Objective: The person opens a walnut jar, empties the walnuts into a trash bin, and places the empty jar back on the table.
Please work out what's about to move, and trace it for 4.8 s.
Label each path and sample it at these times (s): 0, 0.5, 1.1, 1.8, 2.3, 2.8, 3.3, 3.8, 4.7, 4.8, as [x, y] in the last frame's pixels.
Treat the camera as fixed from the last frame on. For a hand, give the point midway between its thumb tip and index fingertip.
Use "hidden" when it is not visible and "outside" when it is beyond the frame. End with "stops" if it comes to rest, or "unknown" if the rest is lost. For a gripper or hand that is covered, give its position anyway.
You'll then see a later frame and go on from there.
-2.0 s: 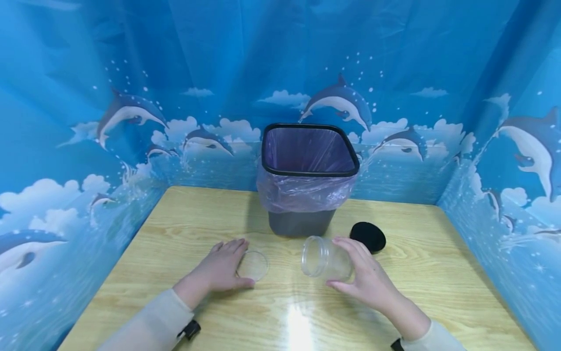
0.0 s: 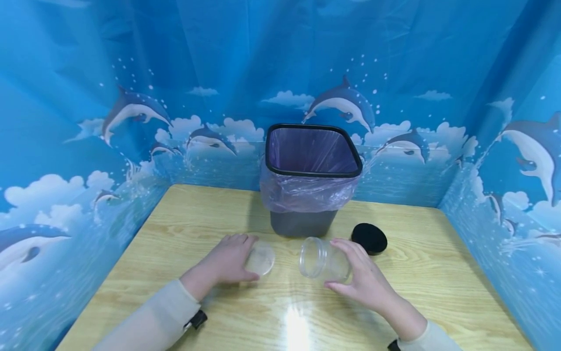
clear plastic lid: [259, 258] [264, 252] [271, 253] [277, 255] [280, 256] [284, 257] [287, 258] [292, 258] stops
left hand: [258, 257] [263, 254] [271, 255] [276, 255] [283, 257] [288, 257] [294, 259] [299, 259] stops
right hand: [327, 264] [326, 263] [323, 262] [319, 261] [318, 263] [317, 264] stops

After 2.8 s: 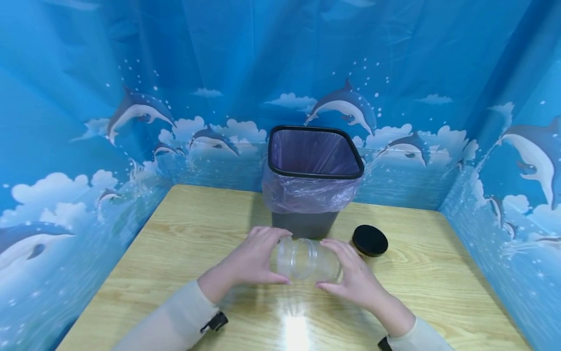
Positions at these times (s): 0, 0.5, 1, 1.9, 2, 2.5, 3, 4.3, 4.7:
clear plastic lid: [286, 257] [289, 258] [294, 259] stops
left hand: [290, 258] [295, 259] [300, 259] [302, 260] [303, 260] [303, 262] [303, 261] [302, 255] [302, 260]

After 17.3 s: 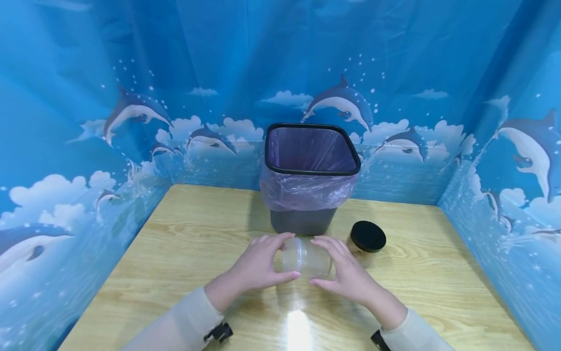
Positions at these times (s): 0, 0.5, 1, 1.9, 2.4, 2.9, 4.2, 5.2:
clear plastic jar: [309, 257] [303, 255] [287, 249] [261, 233] [251, 229] [242, 228] [236, 229] [234, 228]
clear plastic lid: [291, 255] [285, 254] [270, 249] [244, 234] [234, 230] [230, 225] [233, 219] [233, 218]
left hand: [295, 254] [288, 253] [273, 247] [249, 234] [238, 228] [233, 223] [237, 217] [236, 215]
right hand: [311, 262] [317, 258] [328, 251] [360, 235] [374, 235] [381, 233] [386, 235] [384, 241]

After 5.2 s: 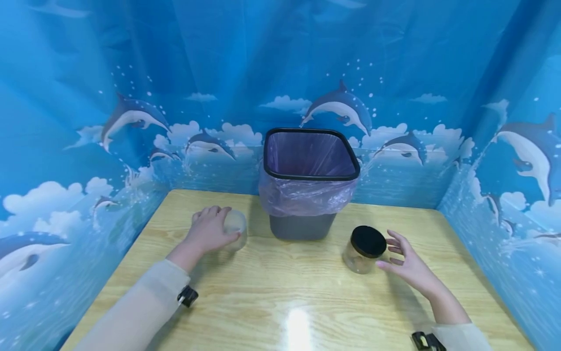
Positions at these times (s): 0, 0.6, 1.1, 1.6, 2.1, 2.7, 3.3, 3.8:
left hand: [234, 220] [236, 223] [242, 227] [254, 235] [257, 237] [263, 242] [276, 247] [283, 247]
right hand: [384, 245] [377, 251] [372, 251] [370, 250] stops

